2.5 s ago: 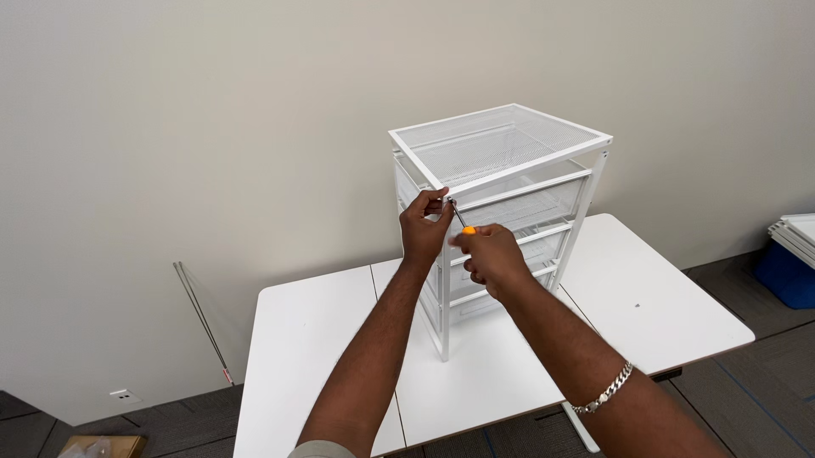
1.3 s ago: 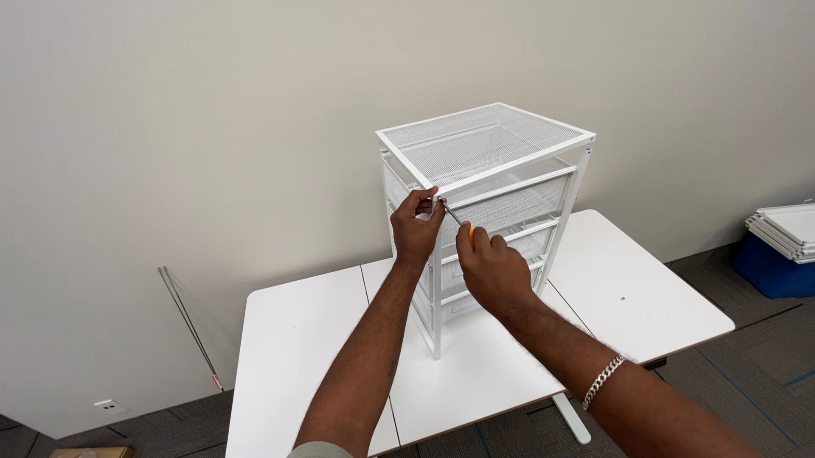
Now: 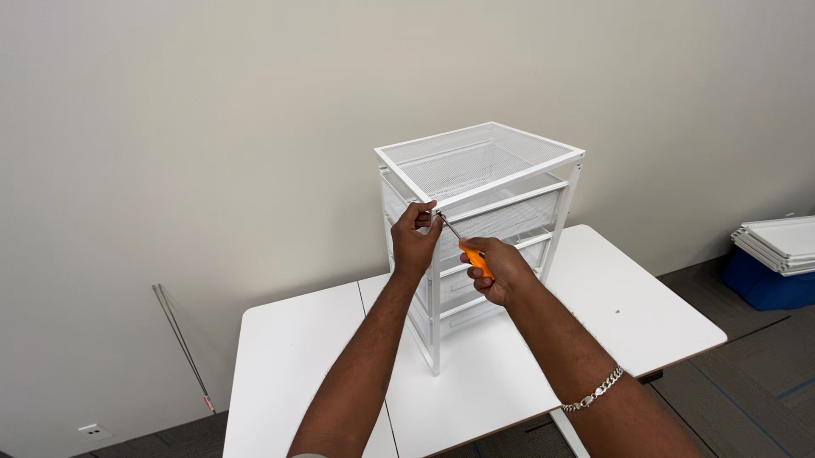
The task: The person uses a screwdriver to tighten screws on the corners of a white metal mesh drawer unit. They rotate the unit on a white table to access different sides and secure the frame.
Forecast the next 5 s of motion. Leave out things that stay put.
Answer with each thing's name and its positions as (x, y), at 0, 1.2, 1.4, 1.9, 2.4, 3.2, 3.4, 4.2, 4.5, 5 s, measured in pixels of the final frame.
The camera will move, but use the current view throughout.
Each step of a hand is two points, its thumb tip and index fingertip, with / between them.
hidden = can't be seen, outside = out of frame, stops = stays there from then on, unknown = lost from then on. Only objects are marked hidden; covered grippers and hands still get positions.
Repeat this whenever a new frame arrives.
right hand: (466, 240)/(464, 247) (475, 258)/(483, 251) (473, 251)/(478, 249) (470, 262)/(478, 247) (480, 240)/(475, 252) (472, 250)/(478, 254) (477, 246)/(482, 251) (469, 246)/(478, 251) (483, 263)/(487, 247) (479, 261)/(489, 256)

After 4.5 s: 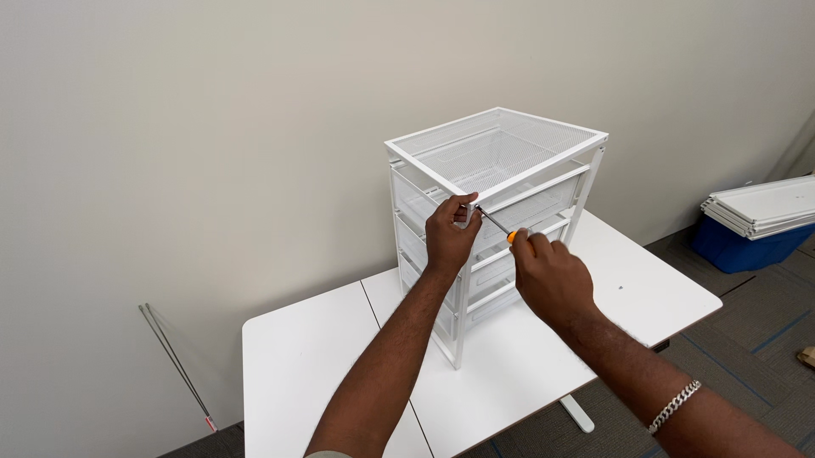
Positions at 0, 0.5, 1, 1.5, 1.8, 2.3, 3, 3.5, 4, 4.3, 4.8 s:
right hand: (522, 254)/(524, 237) (518, 252)/(525, 246) (519, 245)/(521, 239) (527, 264)/(522, 241) (528, 254)/(519, 239) (509, 256)/(513, 249) (522, 231)/(512, 246) (522, 259)/(521, 239) (514, 250)/(523, 244) stops

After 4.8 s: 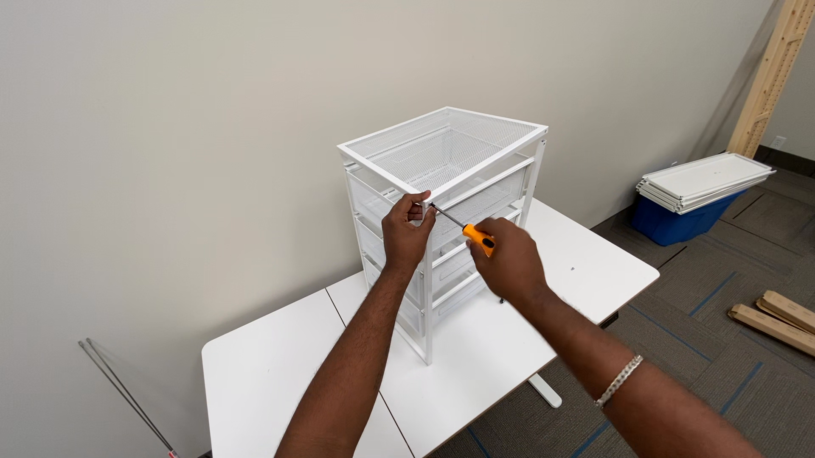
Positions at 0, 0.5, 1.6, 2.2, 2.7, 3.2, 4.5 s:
orange-handled screwdriver: (469, 230) (468, 233) (452, 243) (463, 231) (458, 225) (468, 234) (686, 380)
right hand: (473, 244)/(478, 231) (472, 227)/(470, 239) (456, 242)/(446, 253) (470, 241)/(467, 231) (475, 244)/(471, 224) (469, 226)/(470, 239) (672, 374)/(687, 394)

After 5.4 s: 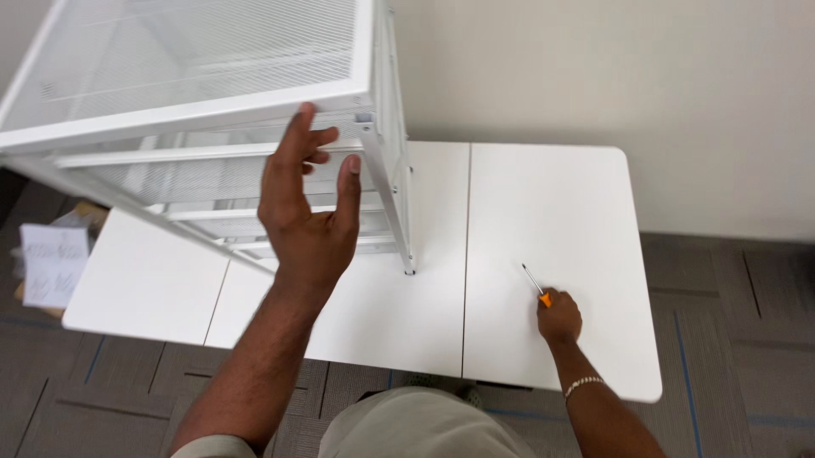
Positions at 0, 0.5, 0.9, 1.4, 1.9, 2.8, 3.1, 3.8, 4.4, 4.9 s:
orange-handled screwdriver: (544, 296) (546, 292) (550, 258) (500, 171) (444, 77) (430, 153) (409, 151) (394, 151) (397, 148) (401, 147)
small metal screw: hidden hidden hidden (460, 170) (402, 69) (399, 121) (388, 119) stops
left hand: (350, 157)/(303, 116) (386, 127)/(330, 45) (378, 132)/(373, 75) (385, 124)/(385, 83) (385, 119)/(385, 87) (365, 158)/(364, 104) (357, 158)/(356, 105) (354, 143)/(363, 100) (364, 132)/(375, 105) (368, 131)/(380, 104)
right hand: (543, 299)/(541, 293) (546, 294)/(544, 293) (531, 261)/(533, 260) (460, 174)/(467, 164) (389, 63)/(401, 64) (385, 132)/(397, 121) (376, 131)/(377, 121) (367, 128)/(365, 126) stops

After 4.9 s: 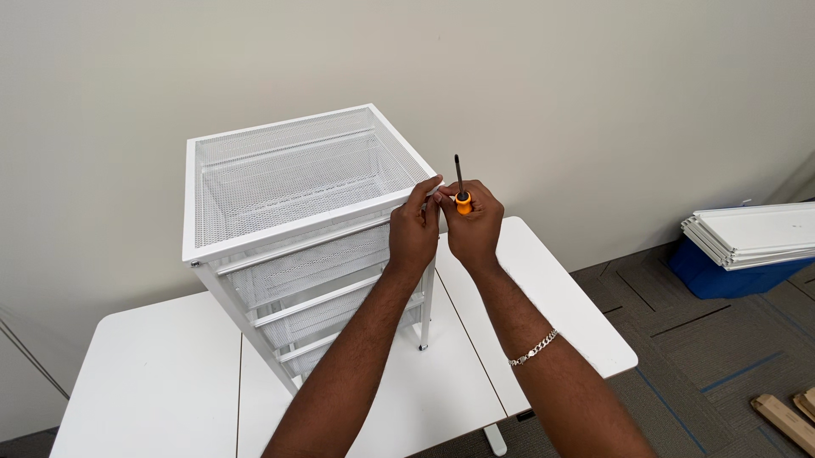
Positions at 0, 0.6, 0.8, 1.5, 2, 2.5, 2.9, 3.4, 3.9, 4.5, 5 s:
orange-handled screwdriver: (462, 197) (471, 198) (461, 201) (470, 194) (462, 195) (470, 189) (469, 193) (468, 196) (487, 220) (484, 227) (480, 229)
right hand: (438, 193)/(441, 193) (441, 194)/(445, 188) (443, 194)/(444, 192) (438, 195)/(443, 189) (439, 196)/(441, 189) (442, 197)/(443, 192) (440, 197)/(444, 192) (444, 195)/(448, 191) (490, 232)/(493, 211) (491, 241)/(493, 223) (487, 244)/(489, 227)

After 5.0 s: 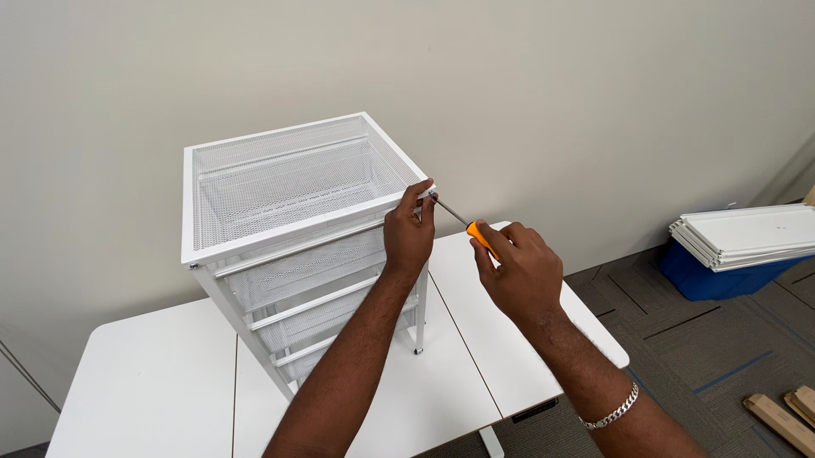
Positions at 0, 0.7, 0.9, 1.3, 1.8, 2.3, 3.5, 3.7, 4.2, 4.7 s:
orange-handled screwdriver: (472, 229) (465, 223) (465, 223) (477, 302) (450, 369) hidden (426, 368) (413, 357) (453, 374) (452, 398)
small metal screw: (433, 196) (432, 198) (433, 196) hidden hidden hidden hidden hidden hidden (259, 375)
white mesh drawer: (325, 345) (325, 345) (325, 345) (325, 345) (325, 345) (325, 345) (325, 345) (325, 345) (328, 336) (254, 319)
left hand: (429, 199)/(432, 184) (428, 199)/(431, 185) (430, 199)/(431, 186) (423, 197)/(421, 185) (430, 205)/(431, 188) (429, 205)/(430, 186) (277, 386)/(262, 370) (267, 383)/(269, 364) (259, 349)/(279, 354) (210, 370)/(220, 374)
right hand: (479, 243)/(481, 227) (477, 235)/(473, 225) (476, 237)/(473, 225) (458, 292)/(462, 284) (435, 369)/(437, 374) unknown

